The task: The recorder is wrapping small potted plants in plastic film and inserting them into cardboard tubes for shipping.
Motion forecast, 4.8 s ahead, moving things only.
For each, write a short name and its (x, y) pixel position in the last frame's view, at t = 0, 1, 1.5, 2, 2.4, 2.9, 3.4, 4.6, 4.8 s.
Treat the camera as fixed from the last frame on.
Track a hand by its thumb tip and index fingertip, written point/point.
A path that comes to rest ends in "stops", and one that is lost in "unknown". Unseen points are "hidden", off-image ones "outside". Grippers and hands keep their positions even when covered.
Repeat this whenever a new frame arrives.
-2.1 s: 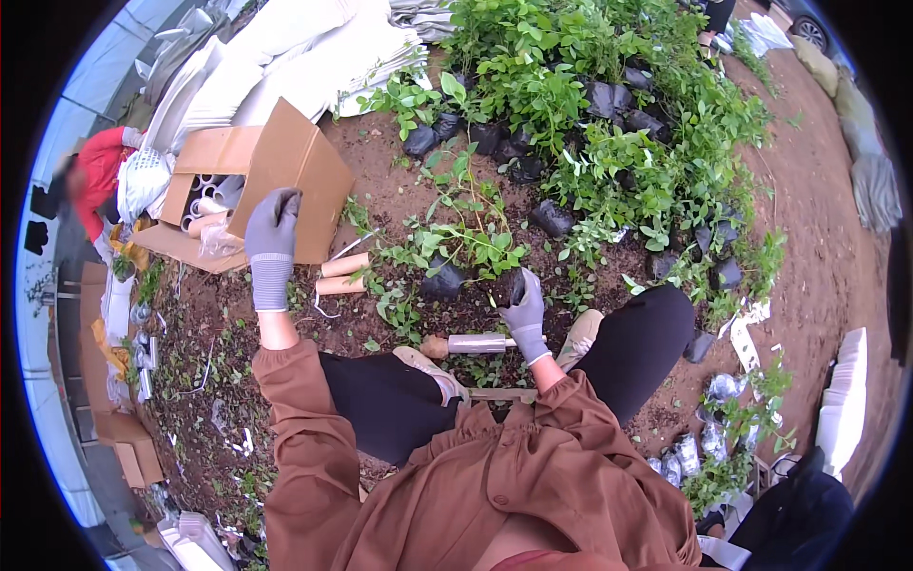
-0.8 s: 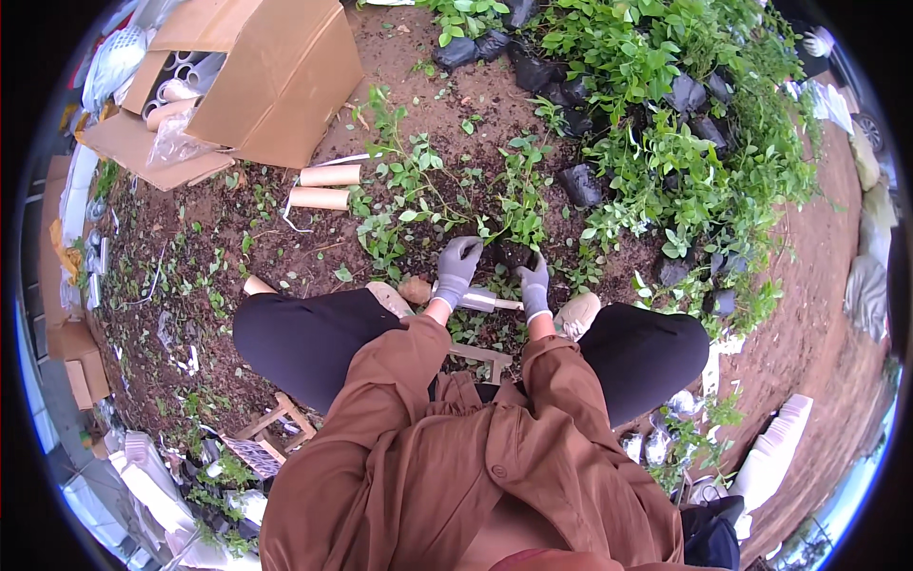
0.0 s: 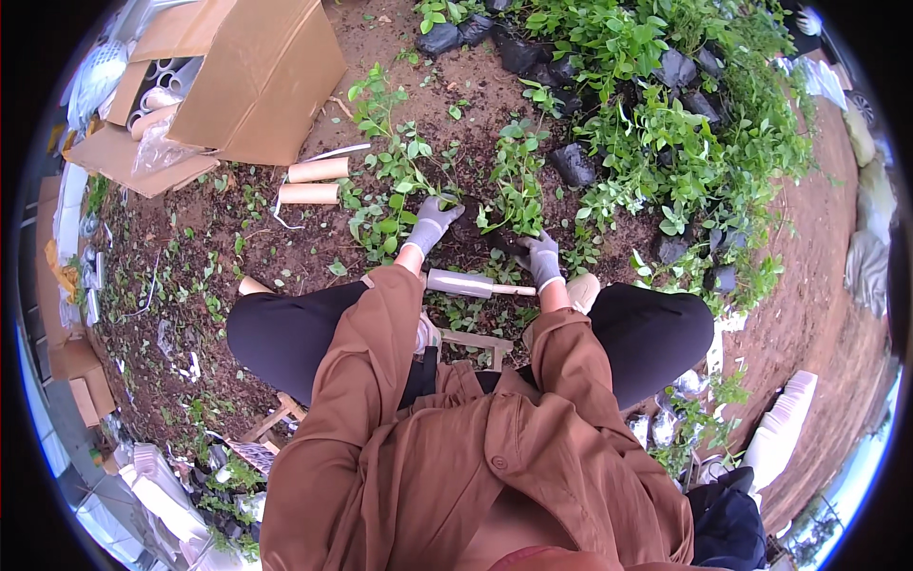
plastic film roll on a wooden stick: (461, 284) (461, 284) (461, 284) (461, 284) (457, 284) (500, 234) (483, 204) stops
leafy seedling in a black bag pot: (445, 207) (439, 212) (445, 213) (458, 223) (452, 201) (464, 207) (445, 209) (447, 202) (448, 201)
leafy seedling with a dark root ball: (516, 236) (472, 224) (464, 224) (476, 239) (466, 211) (480, 211) (459, 213) stops
left hand: (462, 206)/(447, 196) (459, 229)/(463, 209) (450, 220)/(452, 211) (468, 222)/(464, 212) (455, 199)/(457, 192) (466, 198)/(458, 191) (463, 206)/(453, 198) (453, 191)/(456, 185) (466, 196)/(461, 187)
right hand: (518, 236)/(524, 225) (469, 226)/(492, 206) (467, 230)/(483, 223) (484, 256)/(494, 235) (485, 292)/(492, 277) (538, 262)/(520, 280) (494, 229)/(499, 222) (486, 240)/(505, 222) (487, 240)/(509, 218)

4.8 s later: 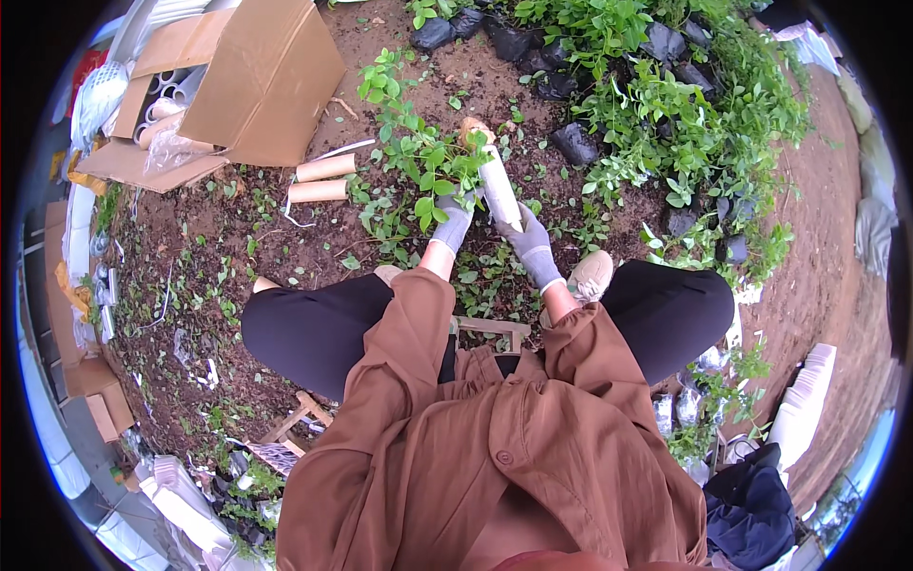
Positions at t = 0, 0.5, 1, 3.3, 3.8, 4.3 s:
plastic film roll on a wooden stick: (496, 186) (518, 168) (504, 173) outside (449, 301) (504, 87)
leafy seedling in a black bag pot: (455, 188) (462, 186) (463, 194) (430, 185) (435, 99) (473, 195)
leafy seedling with a dark root ball: (472, 197) (483, 191) (481, 201) (511, 220) (493, 121) (521, 234)
left hand: (473, 183)/(467, 175) (472, 194)/(467, 192) (474, 194)/(458, 195) (413, 205)/(421, 143) (390, 98)/(402, 82) (426, 198)/(450, 155)
right hand: (496, 223)/(516, 200) (521, 205)/(537, 184) (515, 218)/(525, 188) (644, 119)/(714, 78) (566, 279)/(555, 256) (512, 224)/(493, 184)

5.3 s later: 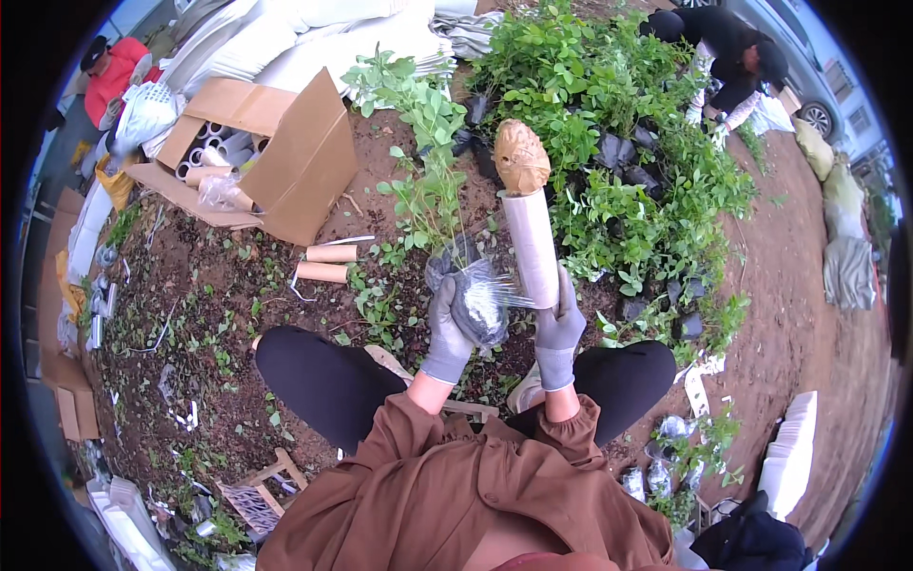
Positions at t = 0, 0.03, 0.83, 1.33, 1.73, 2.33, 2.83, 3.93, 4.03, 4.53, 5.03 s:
plastic film roll on a wooden stick: (529, 243) (537, 238) (493, 238) (470, 261) (488, 229) (500, 255) (503, 258) (486, 288) (491, 282) (478, 278) (491, 281)
leafy seedling in a black bag pot: (458, 271) (461, 273) (458, 271) (512, 309) (473, 287) (520, 308) (472, 303) (451, 332) (440, 318) (440, 298) (459, 316)
leafy seedling with a dark root ball: (481, 310) (485, 315) (469, 313) (474, 358) (479, 305) (498, 357) (474, 345) (460, 367) (454, 359) (460, 344) (463, 353)
left hand: (445, 279)/(466, 264) (441, 282)/(469, 266) (475, 297)/(460, 272) (494, 332)/(509, 314) (502, 314)/(459, 270) (501, 305)/(518, 287) (484, 309)/(461, 277) (457, 325)/(436, 309) (432, 310)/(440, 303) (458, 311)/(449, 299) (472, 327)/(458, 297)
right hand: (540, 295)/(557, 268) (540, 294)/(556, 266) (522, 279)/(514, 259) (510, 321)/(500, 307) (506, 288)/(520, 256) (521, 315)/(508, 301) (518, 300)/(517, 284) (489, 307)/(495, 303) (495, 312)/(494, 311) (488, 316)/(505, 301) (500, 303)/(492, 310)

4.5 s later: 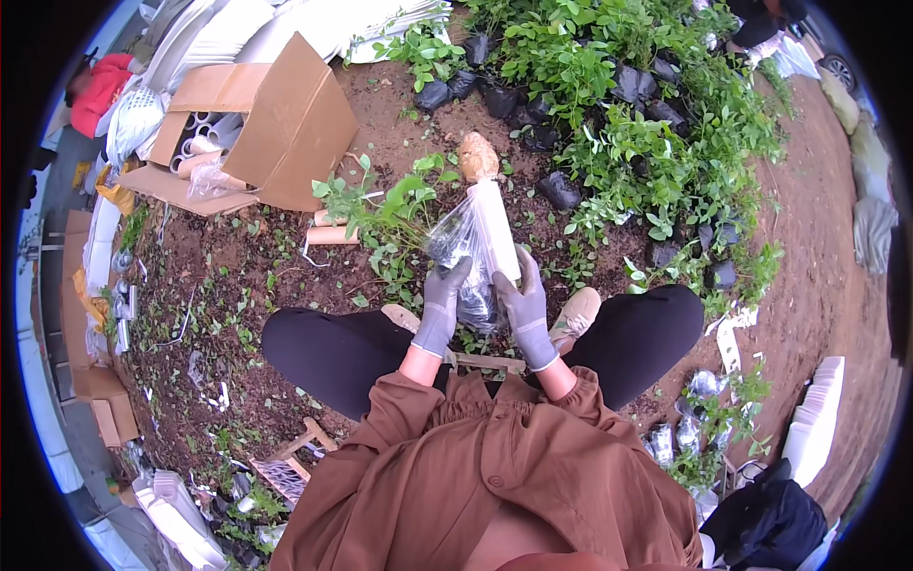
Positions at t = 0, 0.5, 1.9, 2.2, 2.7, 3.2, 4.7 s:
plastic film roll on a wooden stick: (491, 228) (505, 231) hidden (484, 280) stops
leafy seedling in a black bag pot: (452, 253) (472, 271) (451, 217) (658, 247) (621, 510) (626, 500) hidden
leafy seedling with a dark root ball: (476, 300) (479, 311) (447, 254) (632, 238) (614, 501) (629, 482) hidden
left hand: (472, 266)/(463, 252) (487, 283)/(471, 250) (444, 213)/(430, 192) (482, 206)/(490, 147) (351, 241)/(354, 226) (357, 249)/(359, 235) (538, 232)/(523, 211)
right hand: (504, 270)/(522, 251) (517, 255)/(509, 262) (449, 275)/(455, 227) (623, 264)/(676, 254) (641, 494)/(632, 491) (645, 468)/(641, 466) (636, 328)/(642, 329)

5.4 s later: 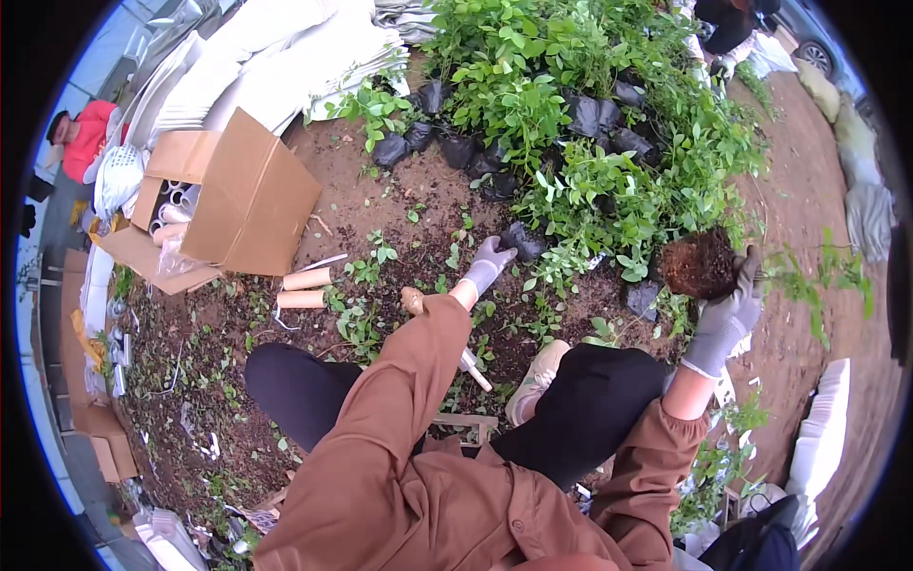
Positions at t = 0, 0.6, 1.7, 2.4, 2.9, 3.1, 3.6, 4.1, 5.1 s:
seedling with a bare brown root ball: (706, 264) (588, 176) hidden hidden hidden hidden hidden hidden hidden
leafy seedling in a black bag pot: (524, 241) (513, 280) (494, 293) (447, 330) (450, 339) (452, 335) (404, 354) stops
leafy seedling in a black bag pot: hidden hidden hidden (573, 154) (577, 146) (553, 205) (467, 328) (516, 345) (439, 347)
left hand: (517, 252)/(498, 238) (507, 277)/(503, 271) (496, 288)/(472, 263) (444, 341)/(443, 331) (449, 340)/(442, 335) (453, 335)/(446, 330) (429, 343)/(414, 340) (435, 348)/(417, 348) (432, 361)/(432, 350)
right hand: (737, 278)/(746, 254) (649, 165)/(637, 168) (658, 384)/(654, 382) (576, 144)/(597, 142) (616, 147)/(605, 145) (587, 188)/(582, 188) (485, 280)/(480, 262) (515, 337)/(530, 313) (437, 341)/(445, 326)

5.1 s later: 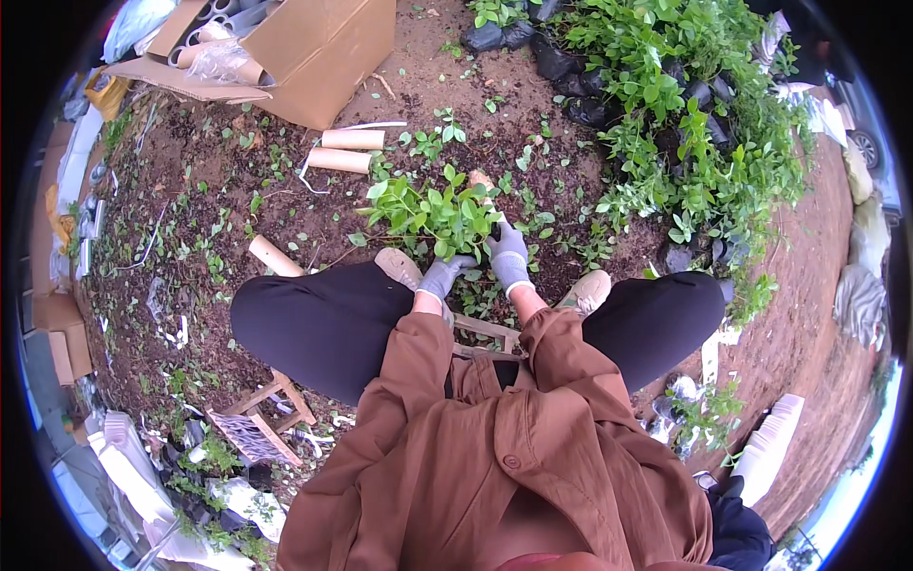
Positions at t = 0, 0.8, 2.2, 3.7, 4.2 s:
plastic film roll on a wooden stick: (492, 214) (492, 214) (471, 225) (472, 234) (484, 238)
leafy seedling in a black bag pot: (482, 246) (454, 261) (459, 262) (443, 259) (453, 265)
left hand: (468, 260)/(468, 248) (446, 263)/(445, 264) (459, 249)/(459, 246) (456, 244)/(439, 253) (464, 254)/(462, 254)
right hand: (487, 238)/(497, 225) (452, 275)/(464, 243) (490, 259)/(485, 270) (487, 272)/(497, 248) (495, 272)/(504, 251)

